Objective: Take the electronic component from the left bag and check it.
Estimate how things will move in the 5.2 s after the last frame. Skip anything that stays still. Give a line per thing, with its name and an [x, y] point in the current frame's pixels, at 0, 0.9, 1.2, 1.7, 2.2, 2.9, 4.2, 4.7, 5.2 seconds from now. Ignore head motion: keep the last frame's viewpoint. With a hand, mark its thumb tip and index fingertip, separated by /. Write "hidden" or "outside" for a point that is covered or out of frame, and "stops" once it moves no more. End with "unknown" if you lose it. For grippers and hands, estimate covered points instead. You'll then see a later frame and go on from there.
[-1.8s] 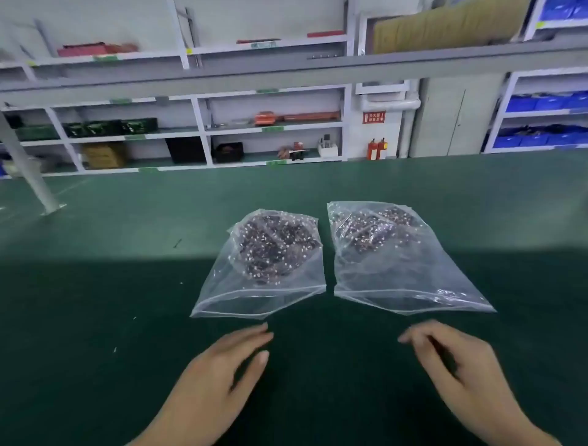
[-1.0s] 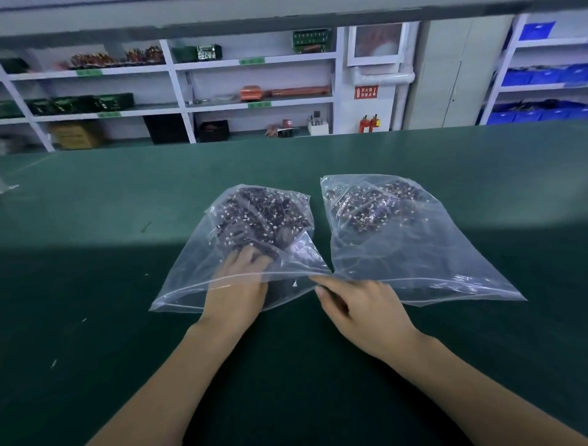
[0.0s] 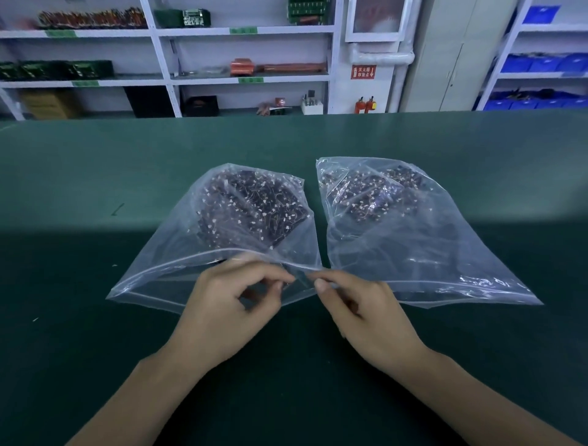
small black circuit strip with wire: [300, 278] [314, 274] [315, 281] [318, 283] [307, 282] [338, 289] [361, 269] [364, 277] [369, 285]
left hand: [278, 283]/[291, 274] [305, 285]/[303, 277] [302, 283]/[304, 283] [304, 285]/[302, 284] [303, 284]/[305, 283] [326, 289]/[329, 293] [346, 259]/[345, 267] [333, 271]/[344, 275] [345, 275]/[355, 282]
right hand: [323, 283]/[307, 277] [328, 274]/[326, 272] [326, 288]/[324, 283] [328, 288]/[326, 285] [344, 282]/[341, 259] [366, 284]/[360, 279] [383, 249]/[368, 248] [386, 249]/[368, 247] [382, 245]/[371, 241]

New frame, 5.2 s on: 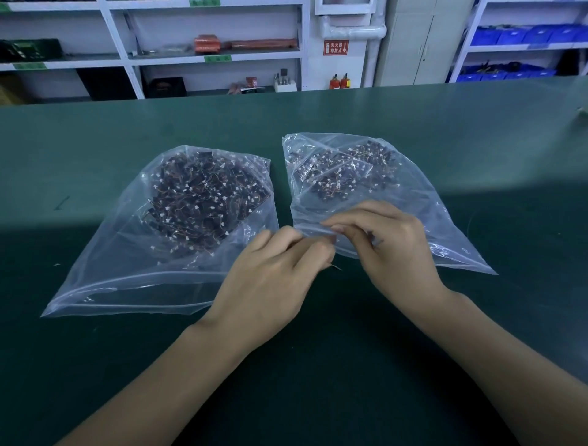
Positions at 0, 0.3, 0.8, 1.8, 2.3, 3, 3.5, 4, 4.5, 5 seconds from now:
small black circuit strip with wire: hidden hidden hidden hidden hidden hidden hidden [253, 282] [269, 281] [272, 273]
left hand: [307, 256]/[316, 263] [298, 263]/[313, 261] [287, 279]/[303, 274] [238, 284]/[209, 298] [196, 265]/[193, 253] unknown
right hand: [344, 223]/[332, 220] [345, 226]/[333, 222] [332, 232]/[323, 228] [334, 233]/[324, 234] [312, 252]/[303, 245] [313, 256]/[299, 246] [309, 260]/[297, 246] [275, 301]/[287, 283] [280, 290]/[282, 293] [286, 282]/[282, 285]

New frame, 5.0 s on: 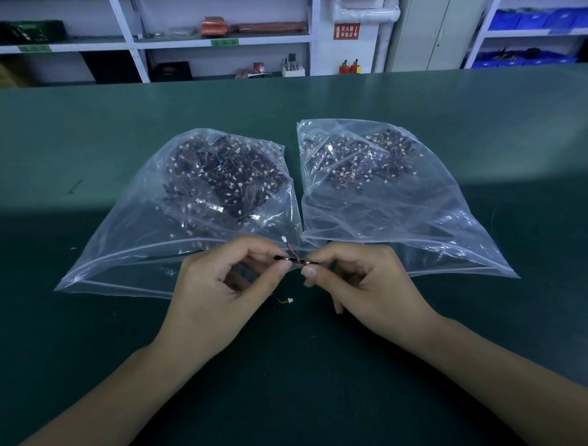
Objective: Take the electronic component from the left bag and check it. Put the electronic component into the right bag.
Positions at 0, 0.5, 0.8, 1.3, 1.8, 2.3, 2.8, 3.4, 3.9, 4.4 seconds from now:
small black circuit strip with wire: [296, 260] [298, 264] [298, 264] [299, 265] [355, 247] [349, 239] [340, 240] [327, 242] stops
small black circuit strip with wire: [281, 300] [281, 300] [281, 300] [281, 300] [281, 300] [281, 300] [260, 298] [261, 306] [309, 272] [303, 269]
left hand: [282, 265]/[284, 256] [284, 269]/[286, 265] [285, 270]/[285, 267] [285, 273]/[287, 271] [286, 266]/[286, 263] [283, 265]/[278, 280] [285, 306]/[284, 292] [290, 317]/[283, 311] [290, 282]/[291, 270] [287, 276]/[280, 277]
right hand: [309, 270]/[305, 273] [310, 269]/[301, 268] [310, 269]/[301, 269] [312, 270]/[305, 274] [372, 238]/[370, 245] [362, 237]/[365, 244] [358, 243]/[343, 247] [337, 268]/[317, 272] [312, 271]/[309, 264] [314, 266]/[301, 262]

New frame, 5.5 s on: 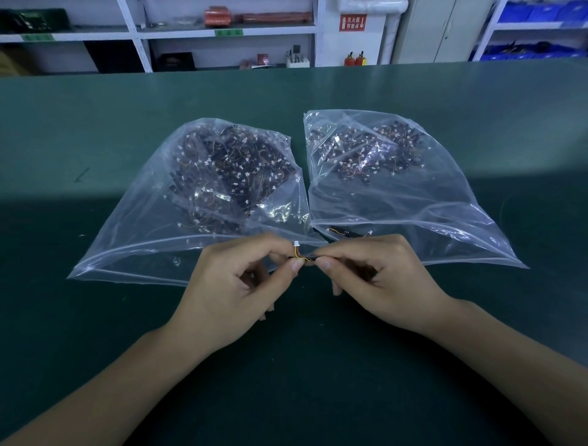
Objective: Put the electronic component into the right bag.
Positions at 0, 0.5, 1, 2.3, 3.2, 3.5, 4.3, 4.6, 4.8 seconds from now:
small black circuit strip with wire: [309, 259] [358, 229] [351, 229] [340, 229] hidden hidden hidden hidden hidden
small black circuit strip with wire: hidden hidden hidden hidden [301, 250] [309, 254] [309, 259] stops
left hand: [294, 261]/[292, 263] [296, 262]/[294, 262] [253, 241]/[225, 278] [250, 243]/[245, 232] [284, 253]/[279, 242] [290, 258]/[288, 246] [292, 263]/[288, 256] stops
right hand: [322, 255]/[315, 263] [376, 223]/[376, 235] [363, 225]/[365, 234] [368, 234]/[354, 238] [322, 254]/[319, 231] [324, 248]/[321, 242] [323, 252]/[321, 250] stops

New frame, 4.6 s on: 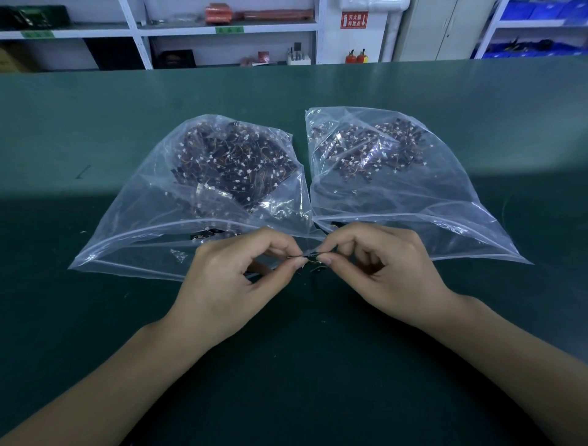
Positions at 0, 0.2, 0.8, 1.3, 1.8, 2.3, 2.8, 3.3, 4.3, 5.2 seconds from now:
small black circuit strip with wire: [311, 256] [311, 257] [320, 255] [323, 239] [315, 250] [325, 233] [358, 226] [347, 226] hidden hidden
small black circuit strip with wire: hidden hidden [298, 243] [284, 245] [293, 261] hidden hidden hidden [309, 251] [308, 247]
left hand: [296, 258]/[291, 253] [295, 260]/[292, 255] [289, 247]/[284, 243] [282, 244]/[273, 246] [294, 257]/[290, 258] [294, 255]/[294, 235] [291, 254]/[295, 254] [291, 252]/[293, 258] [290, 247]/[288, 245] [292, 248]/[289, 249]
right hand: [325, 250]/[323, 246] [325, 253]/[324, 249] [317, 266]/[325, 257] [329, 245]/[327, 241] [329, 246]/[315, 245] [339, 231]/[347, 244] [373, 226]/[390, 234] [377, 217]/[367, 222] [317, 251]/[296, 233] [319, 248]/[325, 244]

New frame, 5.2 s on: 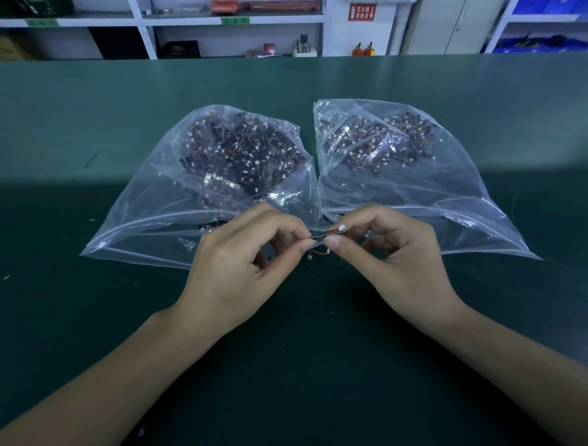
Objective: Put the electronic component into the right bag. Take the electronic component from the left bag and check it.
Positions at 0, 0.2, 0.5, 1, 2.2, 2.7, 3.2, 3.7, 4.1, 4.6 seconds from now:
small black circuit strip with wire: [321, 236] [321, 239] [320, 239] [322, 241] [358, 222] [356, 220] [356, 220] hidden hidden hidden
small black circuit strip with wire: [317, 253] [317, 253] [317, 253] [317, 253] [317, 253] [318, 251] [333, 245] [319, 241] [322, 239] [323, 238]
left hand: [302, 238]/[298, 239] [303, 238]/[299, 242] [303, 239]/[299, 241] [305, 243]/[301, 245] [312, 253]/[304, 265] [320, 277]/[323, 262] [308, 242]/[327, 240] [286, 219]/[315, 217] [311, 241]/[303, 239] [305, 242]/[306, 235]
right hand: [330, 239]/[336, 234] [328, 242]/[336, 239] [330, 241]/[336, 238] [330, 243]/[338, 241] [363, 231]/[369, 232] [374, 225]/[359, 222] [368, 220]/[352, 210] [344, 229]/[339, 230] [342, 232]/[341, 232] [339, 238]/[342, 234]

